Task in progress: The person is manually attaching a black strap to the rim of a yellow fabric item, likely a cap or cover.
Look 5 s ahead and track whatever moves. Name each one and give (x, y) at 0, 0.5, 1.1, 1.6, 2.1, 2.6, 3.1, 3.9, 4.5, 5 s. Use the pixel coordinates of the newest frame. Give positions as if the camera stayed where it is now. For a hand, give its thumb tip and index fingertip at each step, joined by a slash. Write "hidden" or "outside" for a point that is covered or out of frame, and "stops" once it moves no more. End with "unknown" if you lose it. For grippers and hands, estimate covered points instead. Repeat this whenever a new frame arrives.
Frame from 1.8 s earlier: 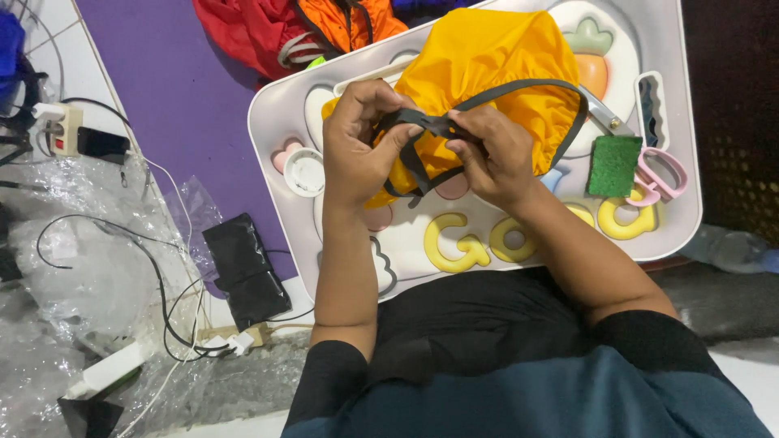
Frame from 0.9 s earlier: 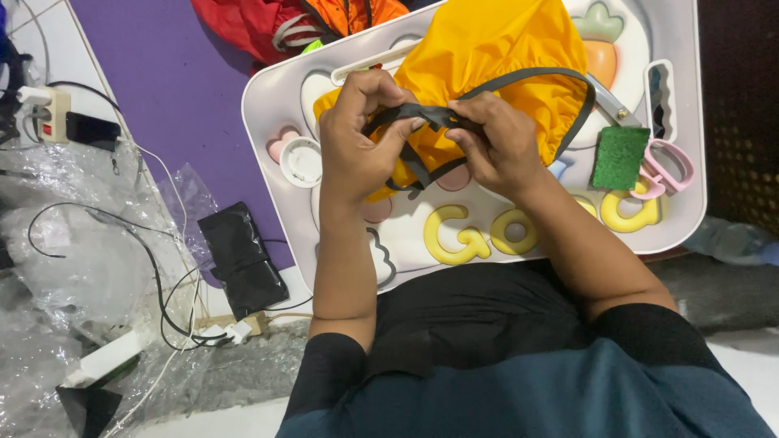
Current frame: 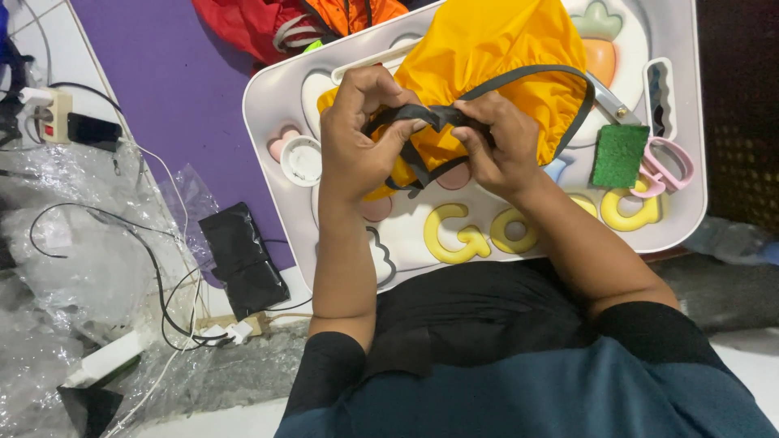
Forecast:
yellow fabric cover with dark trim and strap: (478, 71) (477, 71) (478, 71) (474, 72) (451, 80) (454, 67) (488, 59) (488, 56) (489, 67) (489, 67)
left hand: (417, 122)/(392, 88) (420, 125)/(396, 91) (421, 129)/(398, 94) (418, 130)/(398, 92) (419, 120)/(414, 108) (445, 138)/(451, 126) (437, 126)/(445, 97) (443, 136)/(454, 107) (448, 129)/(444, 120) (451, 126)/(446, 117)
right hand: (454, 126)/(461, 108) (450, 131)/(457, 113) (450, 137)/(456, 112) (449, 131)/(454, 112) (470, 127)/(472, 93) (479, 120)/(484, 72) (466, 122)/(479, 102) (472, 106)/(485, 92) (465, 128)/(455, 118) (468, 119)/(462, 113)

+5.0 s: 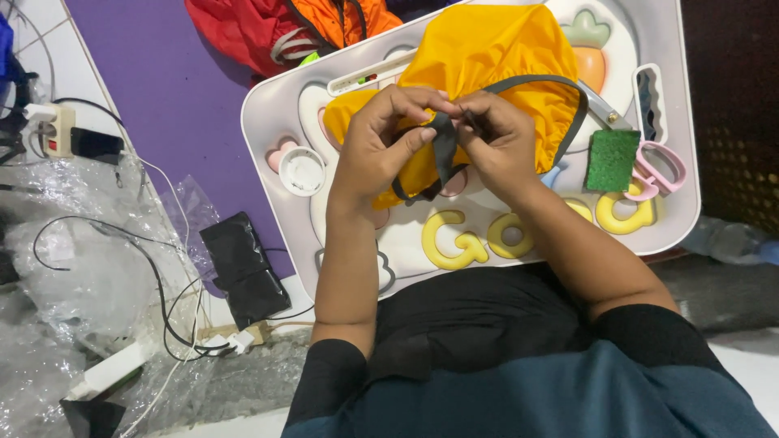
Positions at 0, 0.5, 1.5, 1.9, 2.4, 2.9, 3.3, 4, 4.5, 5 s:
yellow fabric cover with dark trim and strap: (475, 75) (473, 78) (469, 79) (471, 77) (460, 79) (461, 78) (460, 81) (456, 77) (457, 74) (456, 71)
left hand: (439, 133)/(434, 124) (434, 135)/(428, 125) (421, 124)/(404, 113) (424, 125)/(411, 113) (422, 120)/(413, 113) (420, 121)/(411, 117) (422, 125)/(411, 116) (421, 119)/(416, 113) (422, 114)/(417, 111) (422, 111)/(418, 114)
right hand: (458, 126)/(451, 120) (446, 133)/(452, 127) (447, 136)/(451, 105) (448, 130)/(449, 105) (450, 131)/(442, 105) (450, 133)/(444, 107) stops

